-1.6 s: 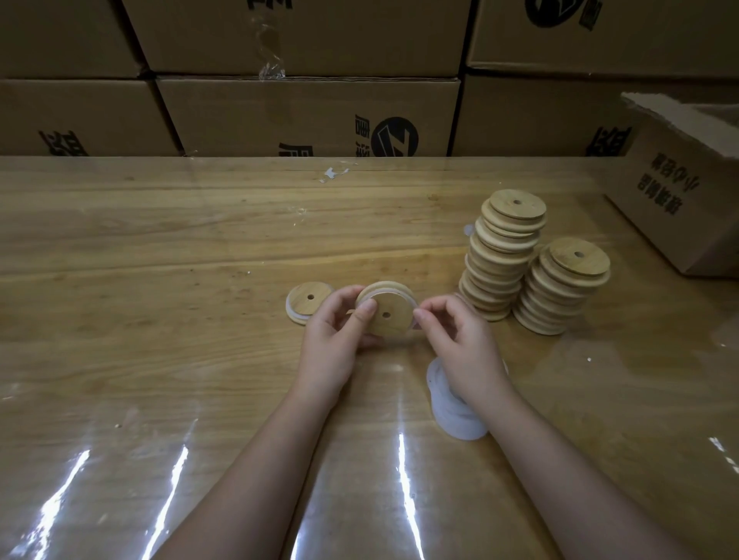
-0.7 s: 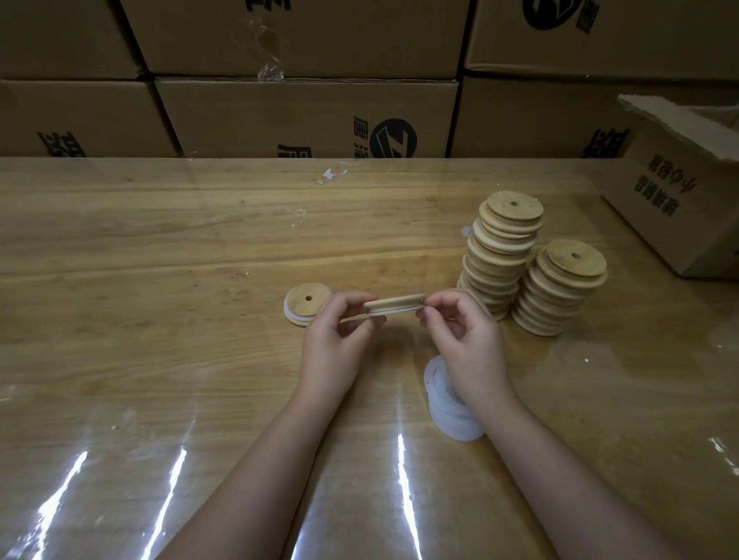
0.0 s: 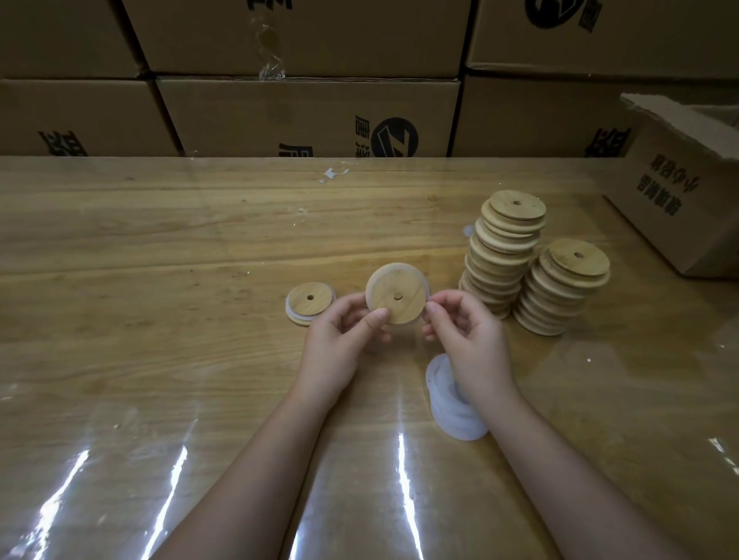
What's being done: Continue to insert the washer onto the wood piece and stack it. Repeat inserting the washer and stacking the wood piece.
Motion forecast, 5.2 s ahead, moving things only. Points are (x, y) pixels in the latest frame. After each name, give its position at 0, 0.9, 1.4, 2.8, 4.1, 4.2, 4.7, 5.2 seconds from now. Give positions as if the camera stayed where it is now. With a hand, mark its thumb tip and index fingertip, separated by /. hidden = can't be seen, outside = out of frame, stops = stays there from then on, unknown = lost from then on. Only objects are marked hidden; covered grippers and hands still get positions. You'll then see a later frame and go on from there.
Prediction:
round wooden lid with fitted washer: (397, 294) (394, 298) (395, 301) (306, 292) stops
pile of white washers: (457, 398) (457, 398) (457, 398) (457, 398) (457, 398) (457, 398) (466, 395) (472, 385)
left hand: (384, 311)/(384, 298) (394, 320)/(381, 287) (391, 312)/(379, 292) (327, 307)/(290, 286) (316, 307)/(282, 269) (316, 305)/(283, 271) (471, 415)/(460, 353) (479, 425)/(463, 342)
right hand: (428, 306)/(427, 303) (408, 316)/(417, 290) (410, 312)/(417, 298) (421, 316)/(408, 312) (418, 317)/(407, 314) (419, 316)/(407, 314) (466, 289)/(457, 283) (468, 335)/(467, 332)

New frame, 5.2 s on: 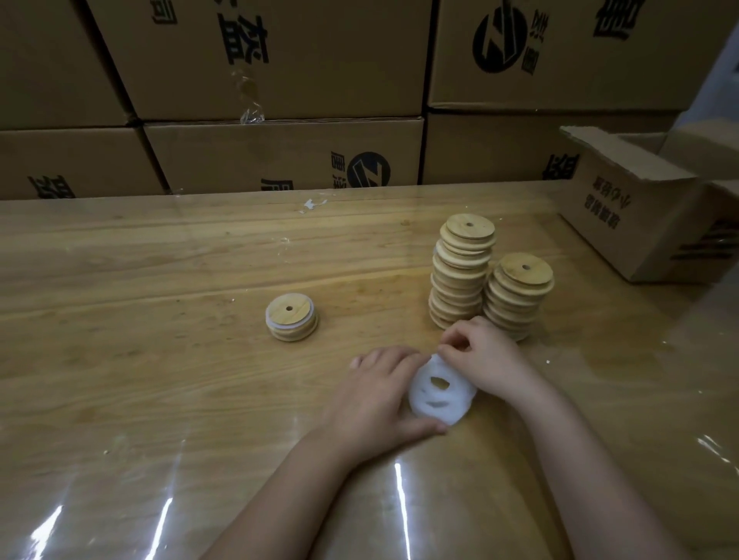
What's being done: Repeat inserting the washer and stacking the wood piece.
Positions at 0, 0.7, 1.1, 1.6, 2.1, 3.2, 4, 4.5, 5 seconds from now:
round wooden lid: (525, 270) (525, 270) (519, 274) (476, 303) (376, 323) (363, 319) (371, 328) stops
translucent white ring washer: hidden hidden hidden hidden hidden (429, 352) (388, 351) (383, 351) (379, 344)
pile of white washers: (441, 390) (436, 378) (426, 384) stops
left hand: (448, 427)/(432, 352) (428, 385)/(422, 359) (394, 355)/(401, 354) (383, 344)/(394, 346) (361, 332)/(360, 314) (358, 337)/(344, 312) (366, 346)/(368, 340) (367, 333)/(375, 331) (370, 335)/(371, 332)
right hand: (438, 346)/(437, 344) (487, 302)/(491, 274) (505, 300)/(517, 275) (486, 324)/(466, 302) (410, 339)/(394, 307) (431, 333)/(426, 331) (398, 336)/(397, 332) (402, 343)/(401, 347) (425, 349)/(419, 329)

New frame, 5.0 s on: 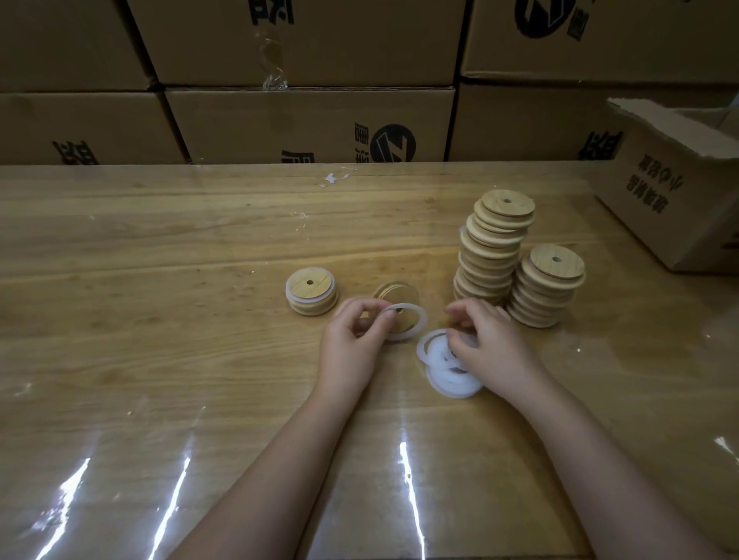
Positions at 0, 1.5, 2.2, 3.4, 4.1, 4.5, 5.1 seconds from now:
round wooden lid: (395, 306) (411, 318) (414, 321) (411, 318) stops
translucent white ring washer: (402, 322) (413, 326) (416, 328) (412, 324) stops
left hand: (393, 312)/(394, 309) (408, 326)/(407, 326) (394, 313)/(398, 312) (383, 311)/(388, 314) stops
right hand: (449, 330)/(443, 310) (426, 314)/(427, 314) (437, 309)/(436, 309) (437, 308)/(436, 311) (433, 311)/(433, 314) stops

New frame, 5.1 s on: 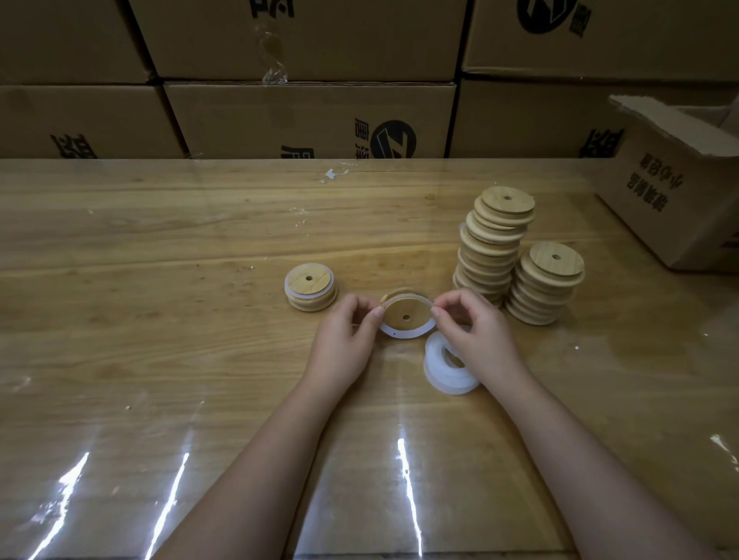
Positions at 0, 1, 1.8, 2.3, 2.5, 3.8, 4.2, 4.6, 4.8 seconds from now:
left hand: (379, 307)/(382, 312) (395, 318)/(398, 295) (399, 323)/(392, 305) (387, 324)/(398, 298) (385, 323)/(397, 297) (383, 323)/(395, 300) (382, 322)/(390, 297) (383, 322)/(392, 300) (389, 324)/(391, 305)

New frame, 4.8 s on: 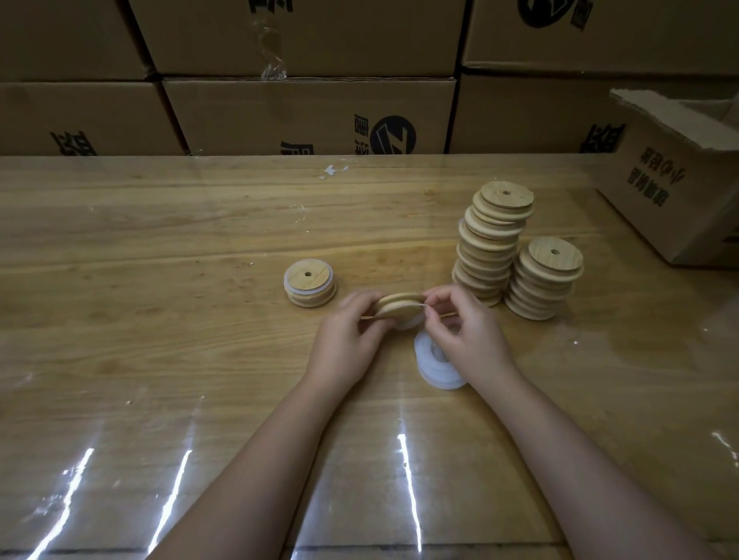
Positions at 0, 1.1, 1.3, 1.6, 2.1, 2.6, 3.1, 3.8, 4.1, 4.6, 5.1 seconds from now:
left hand: (388, 319)/(390, 301) (390, 310)/(394, 291) (391, 312)/(393, 294) (401, 315)/(403, 289) (395, 309)/(399, 287) (395, 310)/(401, 290) (388, 311)/(392, 287) (399, 315)/(399, 296) (398, 311)/(397, 293) (388, 309)/(390, 291) (383, 304)/(382, 302)

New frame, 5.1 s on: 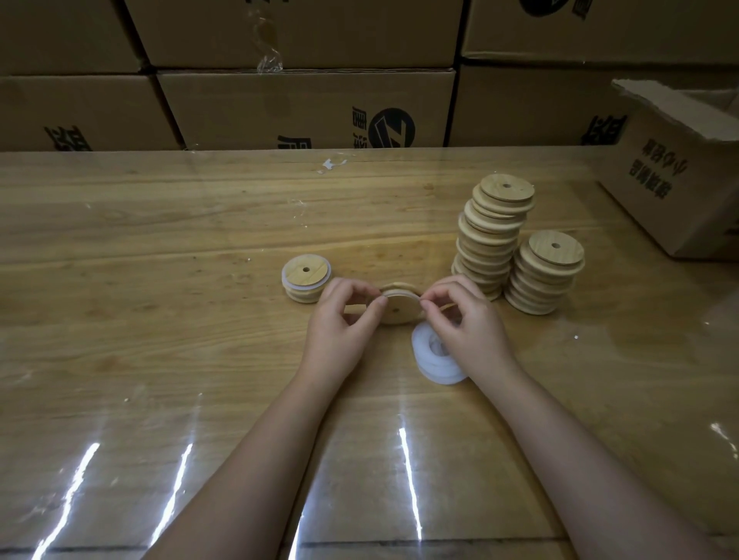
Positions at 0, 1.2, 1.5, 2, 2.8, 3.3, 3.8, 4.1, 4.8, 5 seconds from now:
round wooden lid: (397, 304) (397, 298) (396, 300) (400, 296) (397, 297) (394, 293) (348, 259) (292, 255) (304, 264) (303, 263)
translucent white ring washer: (398, 307) (397, 298) (396, 300) (400, 295) (397, 296) (394, 293) (348, 259) (292, 255) (304, 264) (303, 263)
left hand: (381, 300)/(381, 298) (372, 294)/(372, 278) (369, 292)/(378, 280) (400, 315)/(385, 279) (401, 313)/(390, 281) (394, 318)/(379, 269) (347, 285)/(326, 241) (295, 274)/(266, 239) (308, 271)/(279, 254) (302, 271)/(278, 256)
right hand: (424, 302)/(422, 305) (432, 303)/(420, 293) (418, 310)/(416, 284) (419, 307)/(417, 279) (412, 312)/(410, 281) (407, 316)/(411, 278) (415, 306)/(413, 280) (417, 306)/(412, 287) (417, 307)/(411, 292) (416, 307)/(409, 293)

